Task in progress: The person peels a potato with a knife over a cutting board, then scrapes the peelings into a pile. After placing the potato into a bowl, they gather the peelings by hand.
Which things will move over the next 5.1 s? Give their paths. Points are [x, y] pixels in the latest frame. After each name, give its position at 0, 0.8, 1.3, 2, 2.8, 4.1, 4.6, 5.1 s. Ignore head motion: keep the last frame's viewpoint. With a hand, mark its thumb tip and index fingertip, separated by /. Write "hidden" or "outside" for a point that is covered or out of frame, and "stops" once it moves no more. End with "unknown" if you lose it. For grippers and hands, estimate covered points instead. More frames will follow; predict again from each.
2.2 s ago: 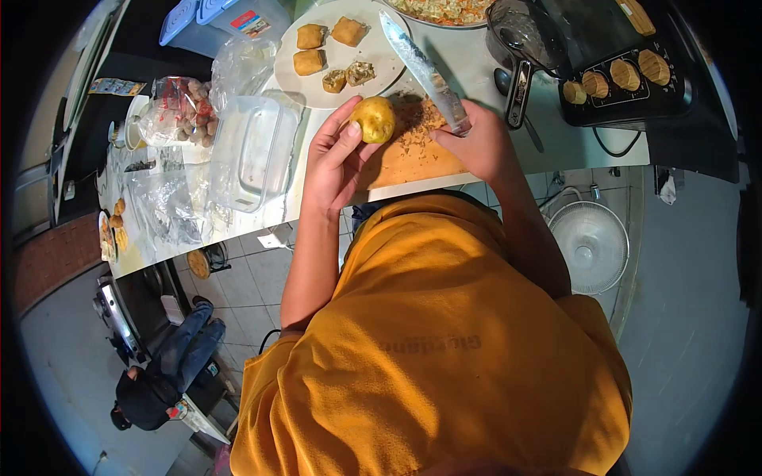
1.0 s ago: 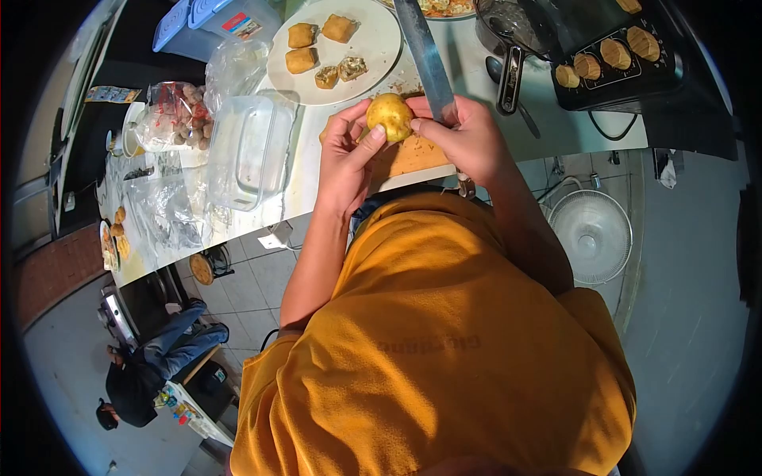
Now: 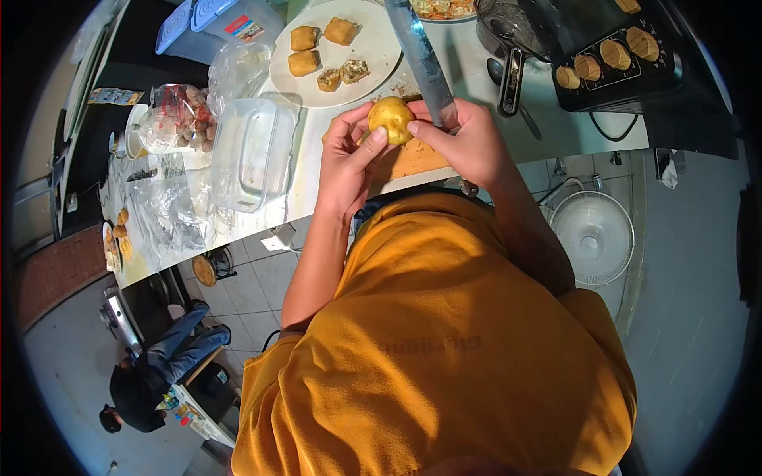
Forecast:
yellow potato: [391, 120] [395, 118] [396, 120] [399, 117] [398, 107] [385, 111] [389, 115] [392, 120]
large kitchen knife: [426, 71] [410, 71] [418, 69] [427, 66] [441, 64] [421, 65] [421, 67] [418, 71]
left hand: [382, 130]/[374, 106] [382, 124]/[378, 107] [383, 125]/[380, 109] [387, 119]/[383, 106] [393, 115]/[382, 95] [371, 109]/[373, 94] [381, 114]/[376, 100] [369, 111]/[380, 110]

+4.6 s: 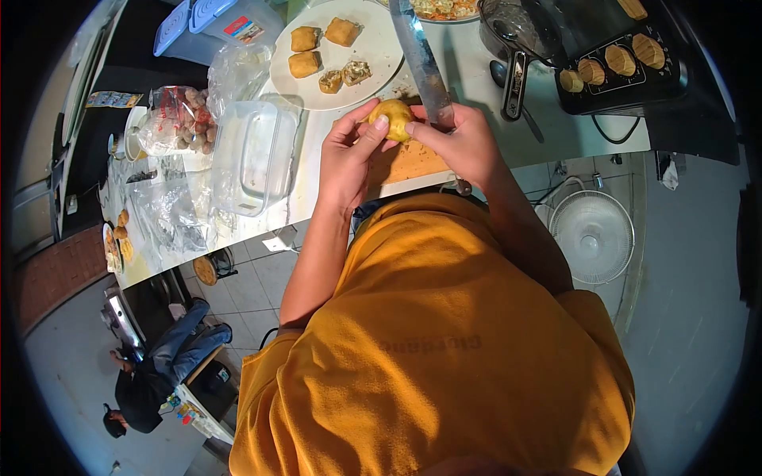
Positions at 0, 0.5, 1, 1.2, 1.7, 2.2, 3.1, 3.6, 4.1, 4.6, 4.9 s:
yellow potato: [392, 120] [396, 126] [398, 130] [403, 134] [409, 135] [404, 134] [356, 142] [355, 144] [357, 146] [358, 135] [348, 136]
large kitchen knife: [425, 71] [421, 75] [428, 79] [434, 76] [425, 80] [412, 83] [437, 73] [434, 72] [432, 74] [439, 78] [435, 92]
left hand: [384, 120]/[379, 104] [372, 116]/[383, 114] [381, 129]/[386, 114] [383, 130]/[389, 117] [393, 127]/[396, 123] [386, 127]/[391, 124] [348, 140]/[350, 133] [354, 138]/[353, 133] [361, 142]/[359, 135] [350, 133]/[355, 126] [335, 128]/[346, 132]
right hand: [412, 125]/[412, 117] [412, 128]/[412, 117] [420, 131]/[416, 124] [422, 128]/[421, 127] [417, 142]/[424, 135] [415, 141]/[421, 130] [432, 115]/[444, 107] [434, 113]/[435, 101] [434, 119]/[442, 109] [451, 123]/[452, 115] [451, 135]/[452, 131]

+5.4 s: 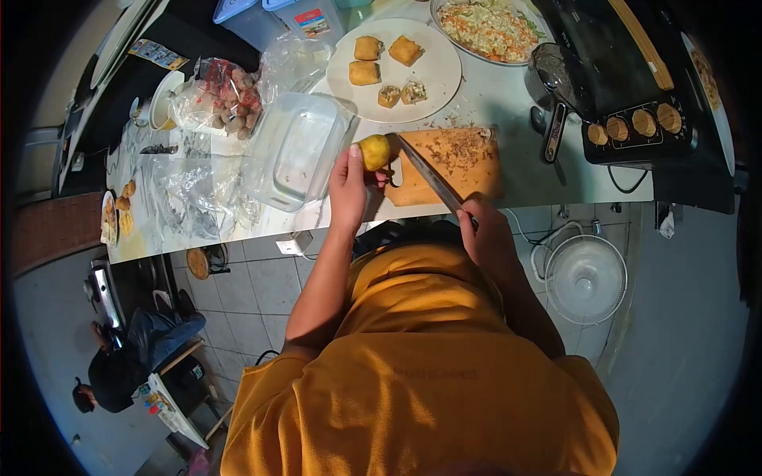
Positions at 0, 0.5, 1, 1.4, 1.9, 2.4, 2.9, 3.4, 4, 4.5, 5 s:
yellow potato: [374, 152] [391, 157] [403, 138] [402, 107] [445, 53] [478, 31] stops
large kitchen knife: [437, 183] [459, 171] [516, 130] [515, 121] [509, 103] stops
brown potato peelings: [457, 151] [471, 145] [472, 144] [472, 144] [472, 144] [472, 144] [472, 144] [458, 139] [467, 142] [456, 141] [470, 130]
left hand: [352, 147]/[373, 151] [375, 150]/[391, 150] [397, 137]/[397, 130] [396, 109]/[392, 99] [446, 50]/[434, 46] [481, 26]/[462, 24] [410, 149]/[389, 148] [392, 166]/[366, 154] [382, 167]/[363, 154] unknown
right hand: [463, 211]/[465, 212] [475, 210]/[477, 215] [519, 166]/[525, 161] [516, 161]/[523, 150] [506, 163]/[511, 160] [510, 160]/[512, 152] [488, 157]/[499, 144] [459, 152]/[477, 117] [439, 176]/[432, 136] [441, 139]/[443, 128] [451, 110]/[465, 117]

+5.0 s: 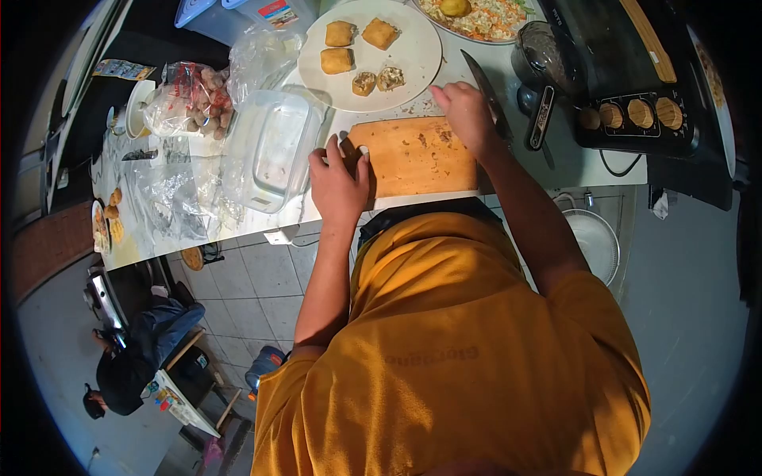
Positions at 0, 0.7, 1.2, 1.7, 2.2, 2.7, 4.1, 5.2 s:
brown potato peelings: [450, 116] [469, 99] [463, 101] [455, 102] [472, 97] [464, 98] [473, 104] [488, 103]
left hand: [363, 157]/[338, 137] [426, 146]/[427, 127] [432, 134]/[428, 124] [449, 107]/[451, 88] [450, 141]/[447, 113] [464, 107]/[460, 94] [470, 106]/[469, 95] [468, 137]/[466, 107]
right hand: [430, 95]/[446, 102] [466, 79]/[466, 87] [462, 82]/[456, 87] [452, 84]/[444, 88] [475, 79]/[466, 82] [467, 81]/[457, 82] [478, 89]/[469, 89] [495, 87]/[489, 87]

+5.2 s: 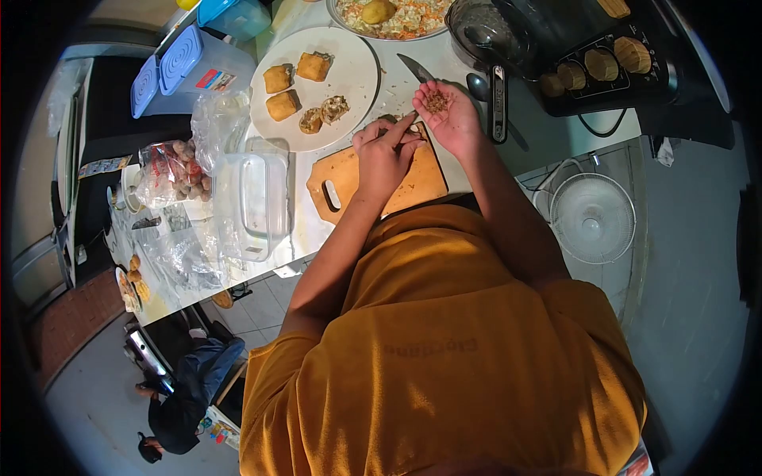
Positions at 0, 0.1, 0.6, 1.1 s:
brown potato peelings: [436, 102] [434, 103] [414, 109] [430, 111]
left hand: [421, 145]/[410, 116] [419, 138]/[411, 117] [398, 124]/[387, 101] [328, 198]/[305, 186]
right hand: [439, 84]/[432, 85] [438, 84]/[430, 87] [415, 90]/[406, 93] [428, 92]/[422, 96]

